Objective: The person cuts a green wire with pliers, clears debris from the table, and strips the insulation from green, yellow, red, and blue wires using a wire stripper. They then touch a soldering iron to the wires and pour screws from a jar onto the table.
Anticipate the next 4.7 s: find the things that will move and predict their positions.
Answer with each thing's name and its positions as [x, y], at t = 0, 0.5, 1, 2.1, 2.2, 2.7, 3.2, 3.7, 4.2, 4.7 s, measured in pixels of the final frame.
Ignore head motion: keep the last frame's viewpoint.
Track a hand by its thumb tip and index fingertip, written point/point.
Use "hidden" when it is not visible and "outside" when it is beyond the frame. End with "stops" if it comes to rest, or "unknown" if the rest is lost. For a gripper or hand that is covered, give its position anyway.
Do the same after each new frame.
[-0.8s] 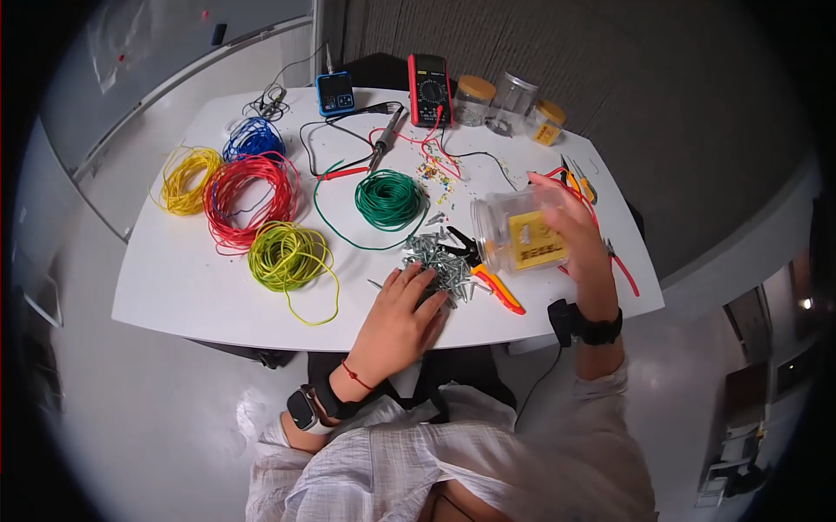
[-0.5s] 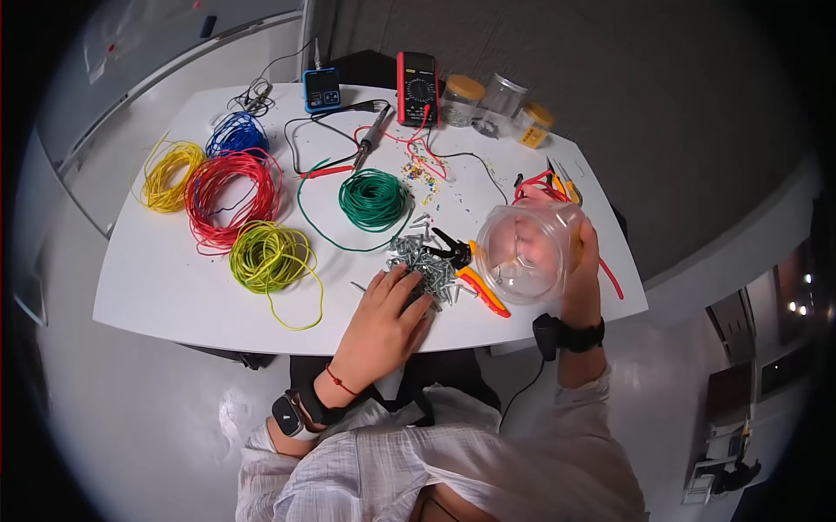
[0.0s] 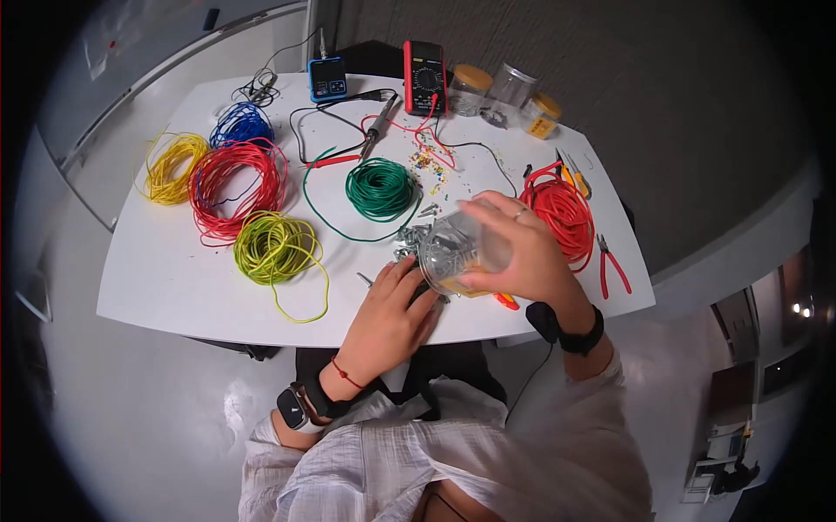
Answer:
clear plastic jar with yellow label: [466, 251] [482, 218] [507, 197] [486, 188] stops
left hand: [428, 316]/[436, 291] [430, 313]/[435, 291] [422, 305]/[430, 280] [374, 306]/[390, 287] [373, 303]/[389, 282] [362, 294]/[372, 278] [357, 292]/[362, 279] [351, 299]/[354, 280] [341, 294]/[342, 287] [346, 287]/[342, 284]
right hand: [475, 274]/[480, 196] [492, 234]/[500, 161] [551, 204]/[509, 196] [492, 223]/[524, 171] [504, 229]/[527, 185] [460, 297]/[458, 278] [388, 330]/[387, 324] [393, 312]/[388, 302] stops

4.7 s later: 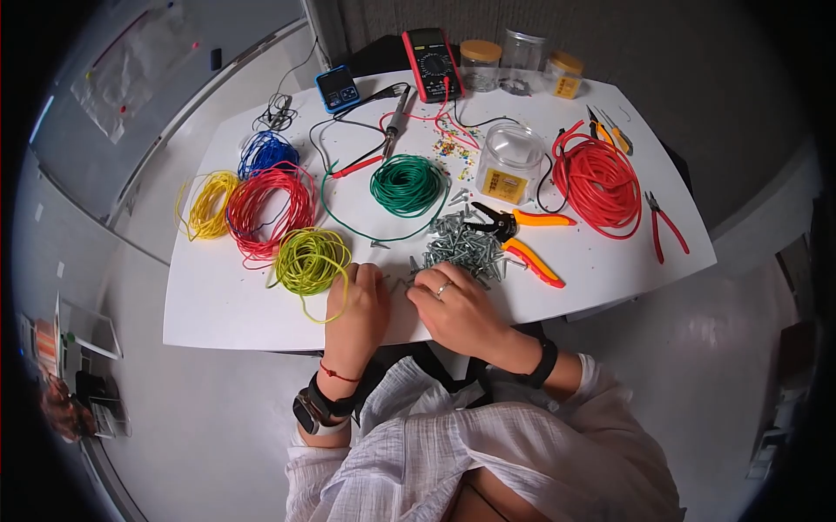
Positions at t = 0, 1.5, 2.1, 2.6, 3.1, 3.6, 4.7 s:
left hand: [380, 287]/[375, 286] [394, 288]/[386, 295] [369, 275]/[396, 273] [368, 277]/[398, 269] [381, 282]/[400, 274] [379, 289]/[392, 273] [370, 285]/[378, 273]
right hand: [426, 305]/[422, 298] [423, 304]/[425, 295] [429, 295]/[430, 282] [461, 284]/[461, 275] [458, 291]/[459, 283] [459, 293]/[458, 282] [584, 240]/[583, 230]

